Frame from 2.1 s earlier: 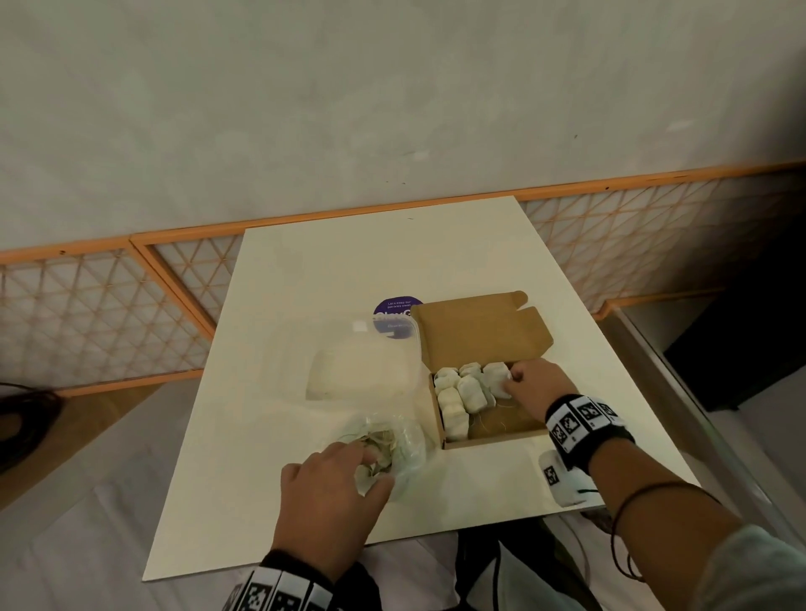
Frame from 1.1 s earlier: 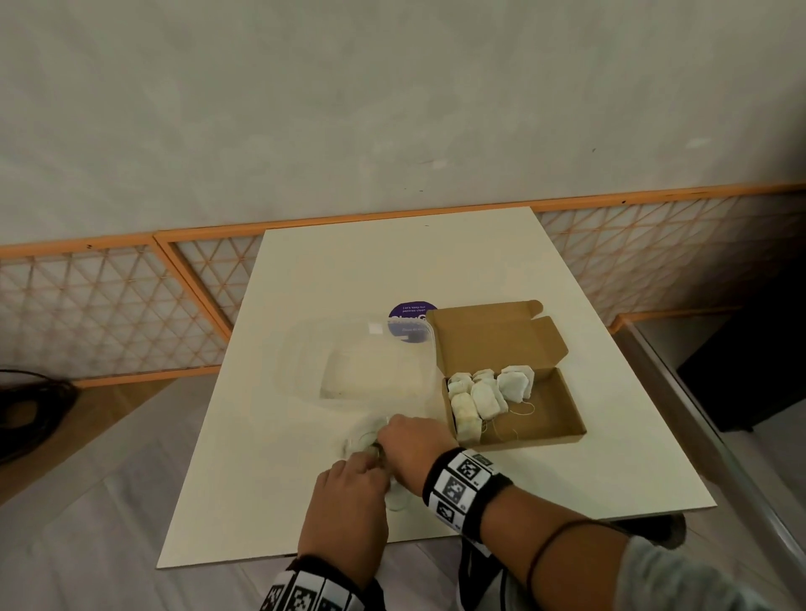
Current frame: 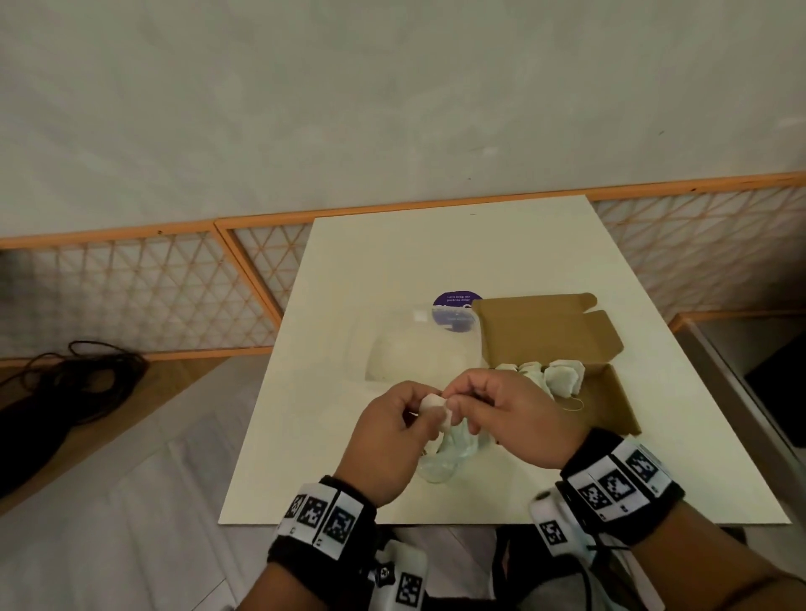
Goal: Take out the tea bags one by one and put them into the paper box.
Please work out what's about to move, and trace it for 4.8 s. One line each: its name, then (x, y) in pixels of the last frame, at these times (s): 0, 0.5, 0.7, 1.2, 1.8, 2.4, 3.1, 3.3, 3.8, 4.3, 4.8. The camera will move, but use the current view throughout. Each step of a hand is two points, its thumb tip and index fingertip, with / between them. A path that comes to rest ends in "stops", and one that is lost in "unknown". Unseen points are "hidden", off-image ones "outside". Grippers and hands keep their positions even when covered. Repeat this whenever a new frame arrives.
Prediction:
clear plastic bag of tea bags: (447, 451) (447, 451) (447, 451) (447, 451) (447, 451) (447, 451) (447, 451) (447, 451) (447, 429) (441, 427) (437, 427)
white tea bag: (433, 411) (440, 432) (434, 434) (409, 382) (398, 411) (446, 429) (478, 394) (495, 385) (537, 387) (551, 387) (533, 391)
white tea bag: hidden hidden hidden (430, 433) (440, 401) (481, 432) (486, 399) (503, 390) (532, 402) (548, 399) (534, 411)
left hand: (439, 410)/(443, 404) (438, 414)/(444, 417) (438, 398)/(440, 402) (396, 369)/(397, 372) (389, 391)/(397, 395) (468, 426)/(471, 427) (468, 398)/(457, 406) (486, 390)/(468, 395) (455, 445)/(448, 435) (451, 460)/(444, 447) (443, 459)/(441, 451)
right hand: (453, 401)/(446, 407) (449, 386)/(446, 392) (443, 379)/(436, 381) (439, 411)/(447, 419) (455, 389)/(463, 395) (466, 399)/(465, 405) (464, 421)/(458, 391) (485, 405)/(489, 406) (533, 400)/(547, 406) (556, 391)/(567, 394) (532, 400)/(531, 376)

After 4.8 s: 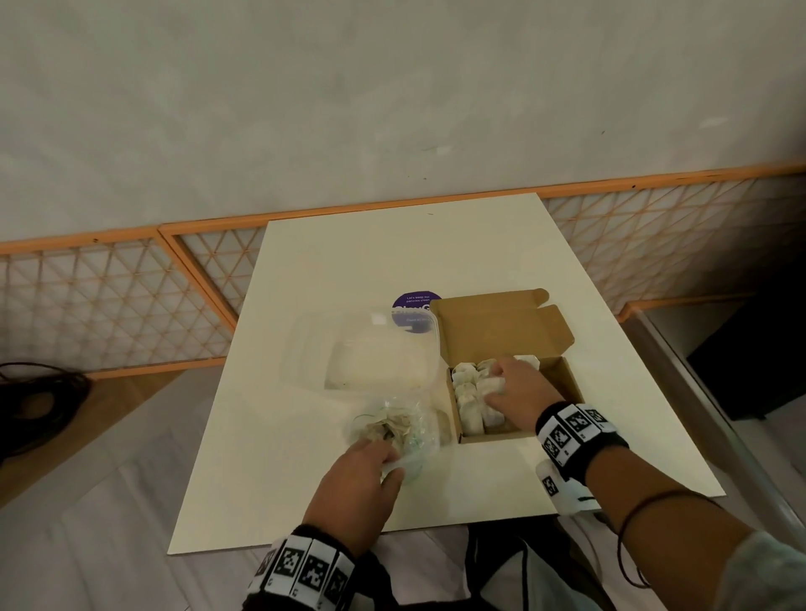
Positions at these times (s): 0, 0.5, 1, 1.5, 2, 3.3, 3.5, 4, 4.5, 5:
clear plastic bag of tea bags: (395, 432) (368, 435) (365, 433) (396, 459) (386, 465) stops
white tea bag: hidden hidden hidden (388, 406) (385, 415) (396, 419) (395, 421) (400, 420) (394, 407) (341, 394)
left hand: (403, 464)/(401, 456) (398, 472)/(406, 472) (391, 468)/(387, 443) (392, 440)/(380, 432) (372, 402)/(378, 407) (339, 404)/(343, 408) (384, 401)/(382, 389) (350, 394)/(358, 394) (375, 387)/(379, 391) (324, 379)/(334, 377)
right hand: (490, 397)/(489, 373) (391, 454)/(382, 458) (383, 438)/(385, 442) (406, 383)/(407, 394) (399, 390)/(406, 401) (413, 421)/(401, 383) (407, 427)/(393, 384) (424, 429)/(410, 431) (401, 418)/(396, 419) (408, 408)/(401, 406)

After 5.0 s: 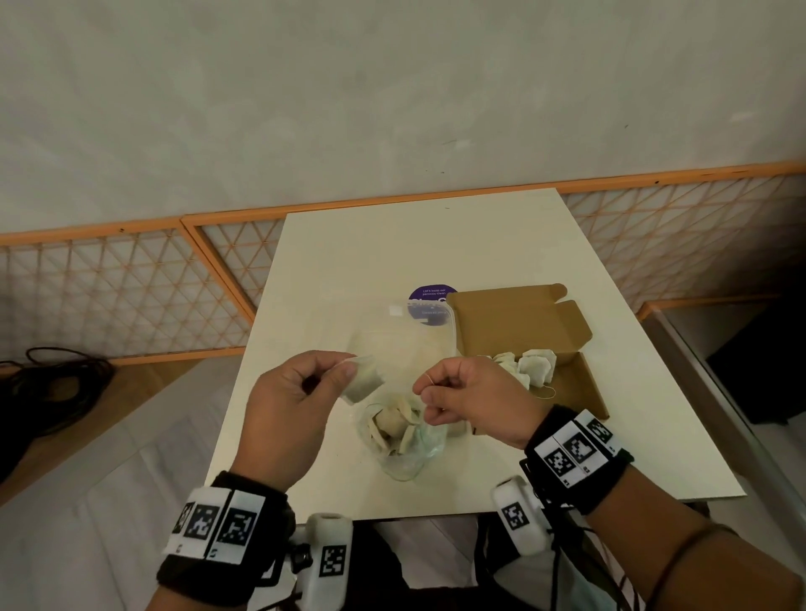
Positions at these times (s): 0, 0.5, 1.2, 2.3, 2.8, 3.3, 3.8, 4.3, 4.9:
clear plastic bag of tea bags: (401, 438) (401, 438) (401, 438) (401, 438) (401, 438) (401, 438) (401, 438) (412, 413) (404, 420)
white tea bag: (361, 379) (386, 448) (445, 448) (434, 449) (413, 431) (446, 439) (492, 406) (554, 385) (530, 386)
left hand: (345, 364)/(355, 362) (411, 447)/(411, 450) (441, 425)/(459, 416) (432, 415)/(411, 350) (411, 412)/(414, 392) (430, 403)/(444, 412) (469, 408)/(466, 398) (435, 455)/(421, 444) (414, 448)/(416, 449)
right hand: (426, 396)/(419, 394) (417, 369)/(407, 367) (436, 327)/(426, 313) (448, 364)/(444, 372) (462, 368)/(468, 385) (439, 419)/(430, 387) (493, 393)/(497, 402) (553, 374)/(557, 377) (514, 354)/(523, 348)

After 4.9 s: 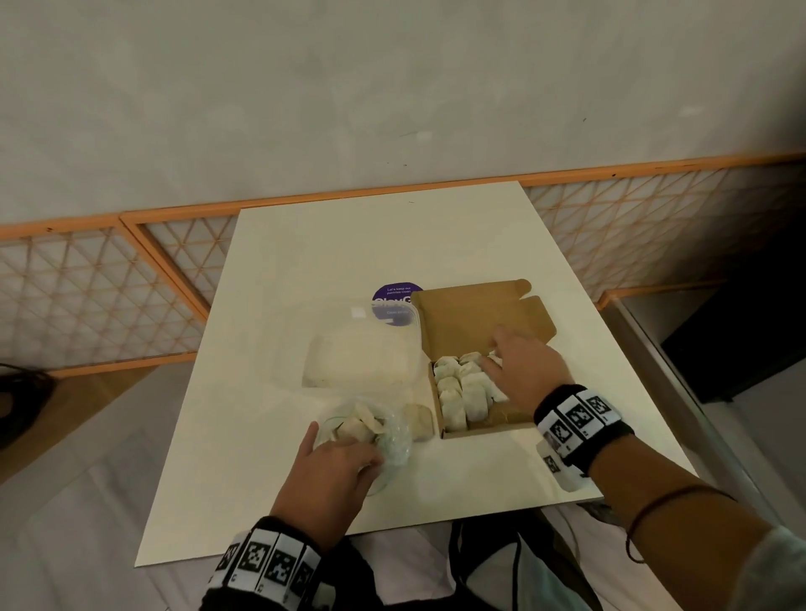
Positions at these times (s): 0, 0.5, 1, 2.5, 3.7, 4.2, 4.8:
clear plastic bag of tea bags: (365, 435) (341, 441) (348, 453) (346, 476) stops
white tea bag: (418, 422) (405, 409) (400, 415) (331, 415) (302, 466) (358, 435) (362, 418)
left hand: (379, 461)/(381, 460) (355, 464)/(356, 466) (349, 451)/(349, 436) (320, 400)/(319, 389) (302, 455)/(306, 457) (345, 424)/(356, 428) (355, 427)/(371, 432)
right hand: (480, 355)/(489, 348) (417, 437)/(413, 426) (411, 420)/(411, 420) (337, 420)/(342, 413) (342, 403)/(342, 406) (361, 408)/(348, 391) (374, 394)/(367, 362)

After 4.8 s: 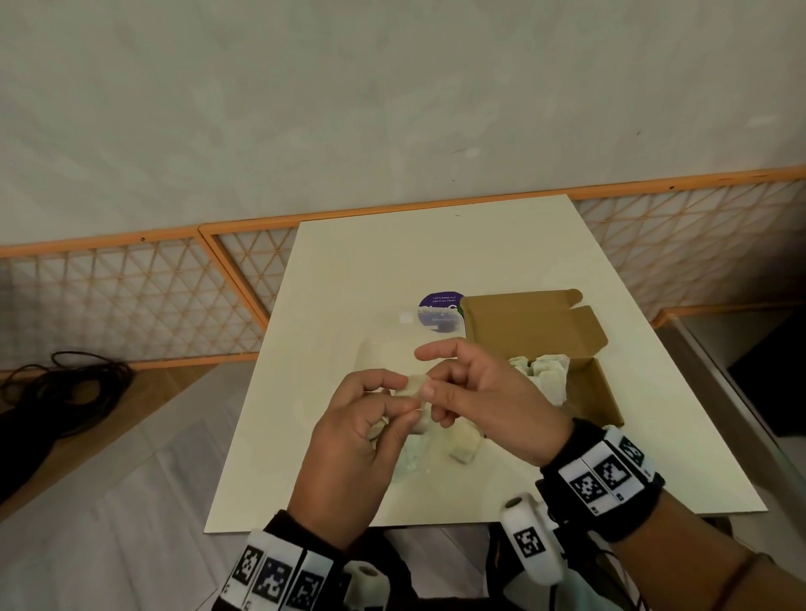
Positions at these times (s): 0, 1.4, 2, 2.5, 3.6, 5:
clear plastic bag of tea bags: (408, 454) (408, 454) (408, 454) (408, 454) (408, 454) (391, 432)
white tea bag: (413, 406) (408, 432) (416, 443) (442, 446) (585, 351) (549, 387)
white tea bag: (462, 441) (460, 450) (438, 415) (448, 451) (582, 361) (548, 396)
left hand: (407, 414)/(421, 419) (404, 414)/(409, 413) (420, 437)/(422, 438) (448, 426)/(455, 427) (414, 422)/(413, 413) (391, 469)/(395, 473)
right hand: (424, 386)/(418, 357) (475, 439)/(475, 431) (451, 408)/(456, 405) (454, 426)/(446, 367) (581, 354)/(585, 369) (449, 396)/(440, 396)

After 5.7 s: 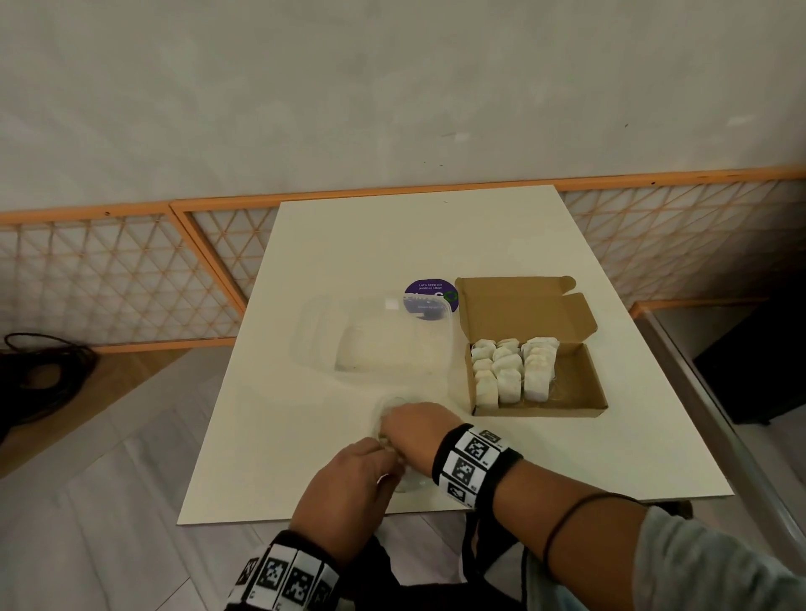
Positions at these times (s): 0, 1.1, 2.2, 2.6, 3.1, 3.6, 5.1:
clear plastic bag of tea bags: (393, 435) (415, 455) stops
white tea bag: hidden (394, 402) (386, 407) (385, 403) (373, 396) (355, 416) (429, 423)
white tea bag: hidden hidden hidden hidden hidden (393, 426) (461, 408)
left hand: (400, 472)/(403, 479) (393, 410)/(413, 418) (394, 412)/(398, 411) (388, 403)/(384, 409) (372, 396)/(372, 399) (356, 408)/(353, 408) (437, 408)/(442, 403)
right hand: (397, 440)/(398, 444) (416, 373)/(411, 370) (397, 399)/(394, 404) (394, 395)/(396, 400) (389, 390)/(376, 391) (402, 425)/(417, 429) (449, 359)/(445, 377)

